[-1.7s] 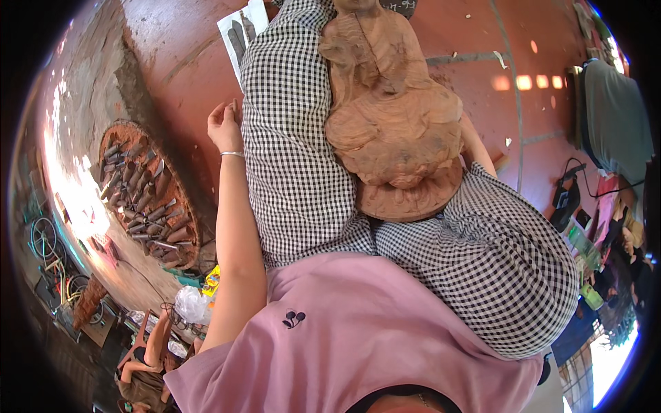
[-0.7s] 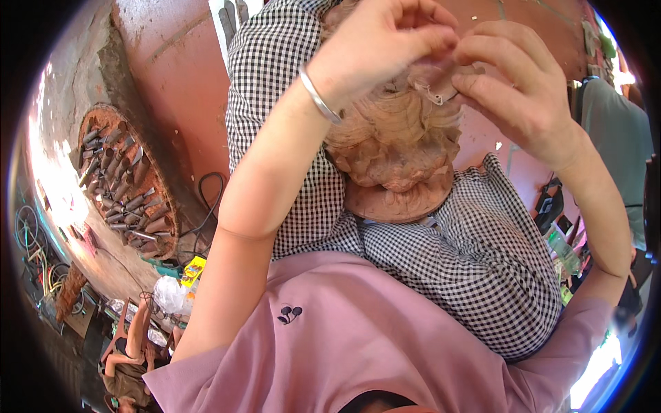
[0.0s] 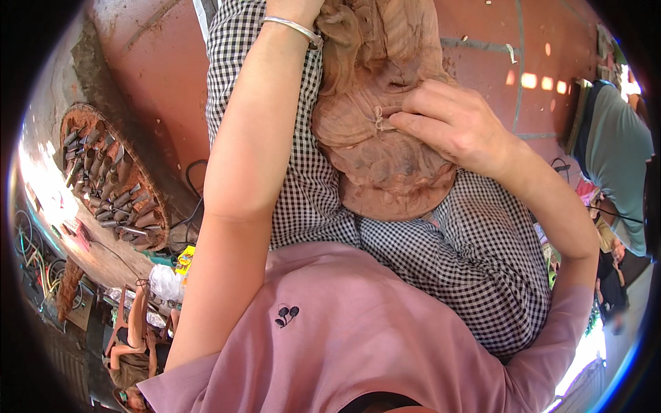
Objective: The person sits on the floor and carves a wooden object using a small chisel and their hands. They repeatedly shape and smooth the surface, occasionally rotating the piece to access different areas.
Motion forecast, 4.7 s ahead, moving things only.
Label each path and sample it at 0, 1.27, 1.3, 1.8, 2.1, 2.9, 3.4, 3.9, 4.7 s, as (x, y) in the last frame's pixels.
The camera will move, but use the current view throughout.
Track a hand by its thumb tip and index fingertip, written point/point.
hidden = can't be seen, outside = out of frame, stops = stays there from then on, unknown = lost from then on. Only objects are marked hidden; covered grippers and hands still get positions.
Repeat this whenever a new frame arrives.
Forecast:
folded sandpaper piece: (382, 121) (452, 85) (450, 86) (419, 124) (416, 124) (470, 49) (403, 116) (463, 62) (536, 158)
left hand: outside outside outside outside outside outside outside outside (181, 80)/(175, 78)
right hand: (424, 136)/(407, 121) (463, 111)/(463, 95) (463, 109)/(464, 93) (444, 137)/(432, 125) (438, 138)/(425, 126) (479, 85)/(469, 74) (436, 123)/(429, 117) (485, 83)/(482, 71) (537, 170)/(537, 148)

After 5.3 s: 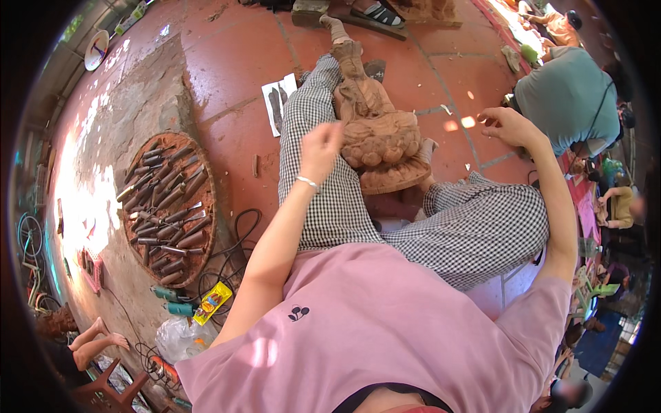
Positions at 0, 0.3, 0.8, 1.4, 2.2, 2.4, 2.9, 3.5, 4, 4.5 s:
carved wooden Buddha statue: (374, 122) (374, 119) (380, 116) (379, 117) (384, 117) (383, 118) (387, 115) (380, 127) (384, 137) (393, 141)
left hand: (340, 127)/(337, 135) (394, 141)/(394, 128) (387, 143)/(384, 130) (378, 136)/(381, 125) (381, 135)/(382, 128) (382, 136)/(383, 129) (378, 134)/(381, 127) (340, 74)/(341, 78) (340, 86)/(352, 96) (346, 88)/(364, 99)
right hand: (485, 132)/(484, 123) (487, 131)/(483, 121) (479, 139)/(484, 131) (485, 151)/(486, 140) (475, 134)/(474, 122) (471, 127)/(467, 113) (463, 118)/(458, 106) (456, 156)/(455, 151) (435, 168)/(432, 168) (434, 181)/(424, 178)

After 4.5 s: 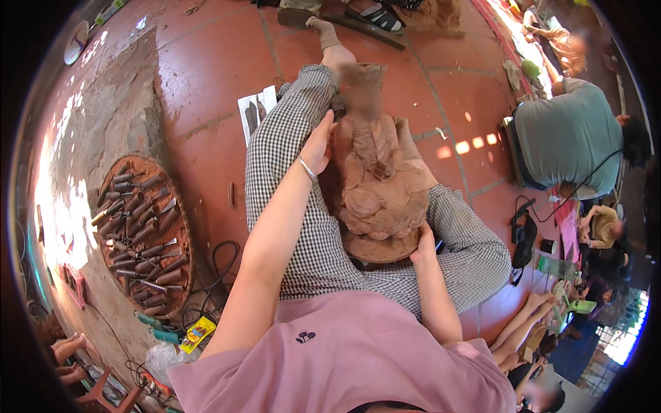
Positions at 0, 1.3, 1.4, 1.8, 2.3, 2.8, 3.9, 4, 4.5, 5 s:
carved wooden Buddha statue: (378, 173) (382, 181) (382, 181) (386, 181) (376, 166) (372, 155) (367, 143) stops
left hand: (331, 113)/(350, 123) (351, 128)/(371, 136) (348, 127)/(368, 136) (353, 116)/(376, 126) (340, 109)/(364, 118) (323, 106)/(353, 113) (326, 107)/(331, 115) (330, 109)/(328, 115) (329, 111)/(323, 108) (348, 123)/(324, 107)
right hand: (418, 214)/(407, 208) (415, 200)/(407, 201) (412, 195)/(404, 197) (408, 186)/(401, 190) (421, 210)/(406, 209) (409, 199)/(395, 198) (410, 195)/(395, 198) (412, 196)/(398, 198) (414, 188)/(417, 189) (410, 183)/(413, 184)

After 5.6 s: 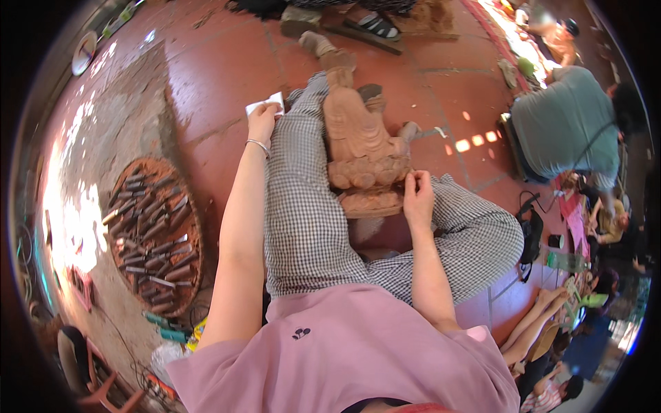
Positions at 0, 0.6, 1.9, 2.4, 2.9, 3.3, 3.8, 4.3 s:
left hand: (273, 105)/(278, 105) (241, 188)/(234, 193) (361, 133)/(359, 131) (353, 130)/(349, 127) (344, 135)/(342, 131) (348, 136)/(344, 133) (352, 135)/(349, 130) (343, 142)/(342, 138)
right hand: (409, 175)/(411, 178) (415, 172)/(416, 177) (381, 148)/(386, 138) (375, 144)/(382, 136) (374, 146)/(381, 138) (374, 143)/(381, 135) (377, 143)/(382, 136) (381, 145)/(385, 135)

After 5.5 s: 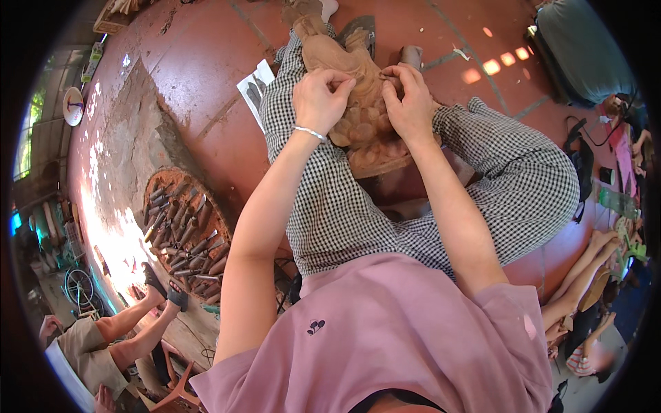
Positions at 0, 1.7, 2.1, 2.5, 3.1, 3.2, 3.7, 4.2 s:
carved wooden Buddha statue: (356, 98) (356, 97) (351, 94) (359, 106) (365, 104) (367, 105) (356, 98) (349, 80)
folded sandpaper piece: (384, 76) (384, 75) (385, 75) (381, 73) (381, 73) (383, 74) (380, 76) (367, 109)
left hand: (354, 80)/(348, 80) (352, 91)/(350, 84) (332, 87)/(328, 82) (366, 70)/(352, 68) (361, 66)/(357, 68) (366, 56)/(361, 58) (358, 77)/(353, 74) (358, 103)/(350, 92)
right hand: (388, 84)/(389, 71) (389, 82)/(388, 73) (388, 81)/(389, 72) (390, 82)/(391, 72) (386, 83)/(387, 72) (386, 81)/(387, 71) (388, 82)/(390, 71) (367, 121)/(367, 100)

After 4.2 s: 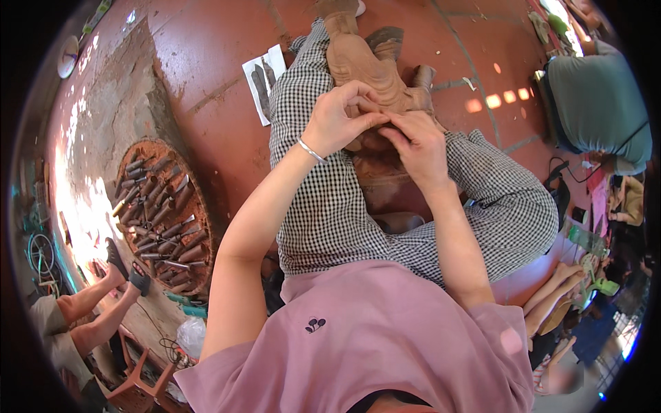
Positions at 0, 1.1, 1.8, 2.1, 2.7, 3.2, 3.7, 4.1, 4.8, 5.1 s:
carved wooden Buddha statue: (374, 88) (367, 104) (368, 102) (377, 98) (372, 98) (362, 96) (360, 95) (364, 103) (351, 96) (353, 95)
folded sandpaper piece: (385, 120) (365, 87) (359, 81) (412, 78) (375, 87) hidden hidden hidden hidden hidden
left hand: (377, 112)/(371, 100) (330, 63)/(325, 51) (329, 60)/(326, 51) (329, 60)/(327, 50) (332, 61)/(333, 55) (327, 66)/(329, 60) (324, 67)/(327, 61) (327, 66)/(329, 62) (316, 66)/(320, 61) (314, 65)/(317, 61)
right hand: (383, 132)/(388, 112) (370, 86)/(375, 84) (367, 85)/(374, 83) (415, 83)/(415, 82) (379, 86)/(387, 83) (369, 86)/(376, 83) (370, 96)/(377, 90) (368, 92)/(372, 87) (351, 93)/(355, 86) (361, 91)/(366, 83)

